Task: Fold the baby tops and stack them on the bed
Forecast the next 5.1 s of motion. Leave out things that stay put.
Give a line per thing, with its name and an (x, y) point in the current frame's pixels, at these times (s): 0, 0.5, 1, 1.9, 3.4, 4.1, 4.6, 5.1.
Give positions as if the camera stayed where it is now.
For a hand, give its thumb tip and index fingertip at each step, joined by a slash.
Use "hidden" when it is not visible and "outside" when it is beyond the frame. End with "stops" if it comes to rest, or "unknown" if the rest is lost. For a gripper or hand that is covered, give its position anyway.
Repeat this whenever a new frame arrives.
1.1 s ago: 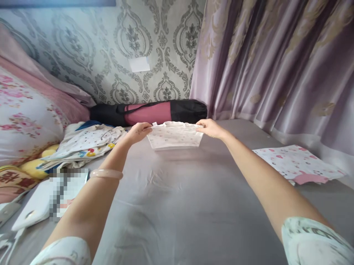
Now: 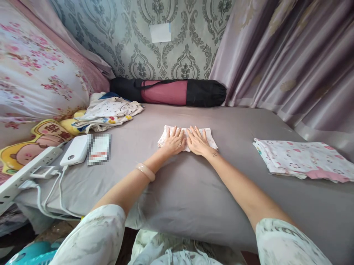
left hand: (185, 140)/(184, 132) (186, 140)/(184, 135) (185, 136)/(185, 131) (182, 136)/(181, 130) (167, 137)/(169, 130) (159, 132)/(163, 126) (155, 131)/(160, 125) (155, 128)/(158, 124)
right hand: (188, 139)/(187, 130) (188, 139)/(186, 132) (187, 137)/(186, 131) (192, 137)/(191, 131) (186, 137)/(188, 130) (176, 138)/(179, 131) (170, 137)/(173, 130) (160, 134)/(162, 128)

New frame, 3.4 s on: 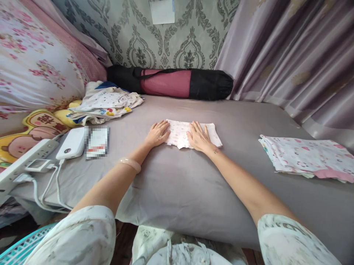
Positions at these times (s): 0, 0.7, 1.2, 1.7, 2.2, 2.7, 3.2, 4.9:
left hand: (169, 132)/(170, 124) (160, 126)/(165, 120) (157, 125)/(161, 119) (156, 122)/(160, 118) (165, 125)/(168, 121) (174, 136)/(174, 127) (172, 136)/(174, 127) (185, 116)/(175, 118)
right hand: (189, 132)/(191, 124) (179, 133)/(181, 126) (172, 131)/(175, 124) (161, 128)/(163, 122) (176, 123)/(177, 116) (176, 132)/(178, 124) (195, 131)/(197, 126) (225, 134)/(223, 136)

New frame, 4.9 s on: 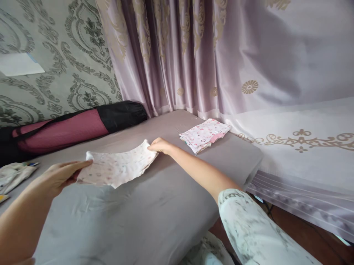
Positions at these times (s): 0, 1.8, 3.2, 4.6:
folded white baby top with pink print: (118, 166) (205, 131) (204, 135) (204, 135)
left hand: (97, 157)/(88, 166) (190, 135)/(190, 138) (207, 140)/(196, 132) (170, 147)/(162, 142)
right hand: (150, 149)/(150, 151) (222, 115)/(221, 115) (208, 125)/(208, 122) (197, 132)/(195, 129)

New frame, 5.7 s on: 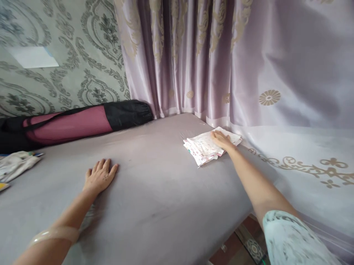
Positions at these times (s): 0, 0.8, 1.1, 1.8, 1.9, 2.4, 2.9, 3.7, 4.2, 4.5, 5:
white baby top with hippo print: hidden outside outside outside outside outside outside (25, 175) (79, 183) (83, 180) (97, 170)
left hand: (116, 166)/(110, 161) (117, 163)/(110, 158) (117, 162)/(111, 157) outside outside outside outside (68, 160)/(74, 160) (93, 162)/(104, 161) (87, 173)/(99, 172) (84, 181)/(71, 187)

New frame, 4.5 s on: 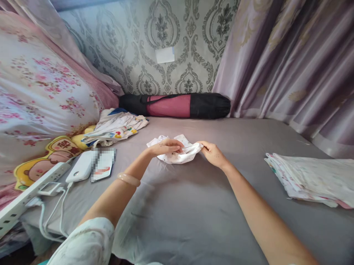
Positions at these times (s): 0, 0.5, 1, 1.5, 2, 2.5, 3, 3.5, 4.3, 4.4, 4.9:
white baby top with hippo print: (177, 150) (184, 147) (200, 157) (208, 170) (208, 168) (209, 167) (205, 147) (191, 142) (202, 133) (201, 126) (202, 125)
left hand: (183, 147)/(185, 149) (179, 152)/(170, 151) (231, 179)/(233, 176) (212, 147)/(214, 148) (221, 144)/(224, 146) (225, 141)/(224, 142) (195, 117)/(195, 117) (164, 112)/(160, 117) (176, 107)/(172, 109) (176, 105)/(172, 108) (177, 102)/(175, 106)
right hand: (198, 146)/(193, 145) (212, 140)/(209, 139) (222, 140)/(221, 137) (240, 165)/(242, 171) (230, 171)/(236, 179) (234, 169)/(235, 175) (233, 131)/(229, 134) (221, 116)/(221, 119) (234, 101)/(232, 106) (233, 102)/(232, 108) (230, 102)/(230, 107)

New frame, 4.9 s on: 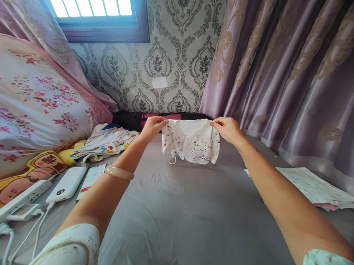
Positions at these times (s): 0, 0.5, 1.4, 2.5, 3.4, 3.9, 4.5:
white baby top with hippo print: (190, 140) (189, 145) (186, 186) (185, 173) (184, 168) stops
left hand: (170, 121)/(168, 124) (166, 124)/(164, 126) (168, 156)/(168, 157) (176, 149)/(175, 150) (143, 149)/(142, 152) (148, 159)/(144, 160) (152, 160)/(150, 159)
right hand: (210, 122)/(211, 126) (214, 123)/(212, 127) (202, 160)/(202, 163) (194, 149)/(194, 151) (224, 159)/(224, 161) (226, 167)/(231, 169) (228, 154)/(230, 152)

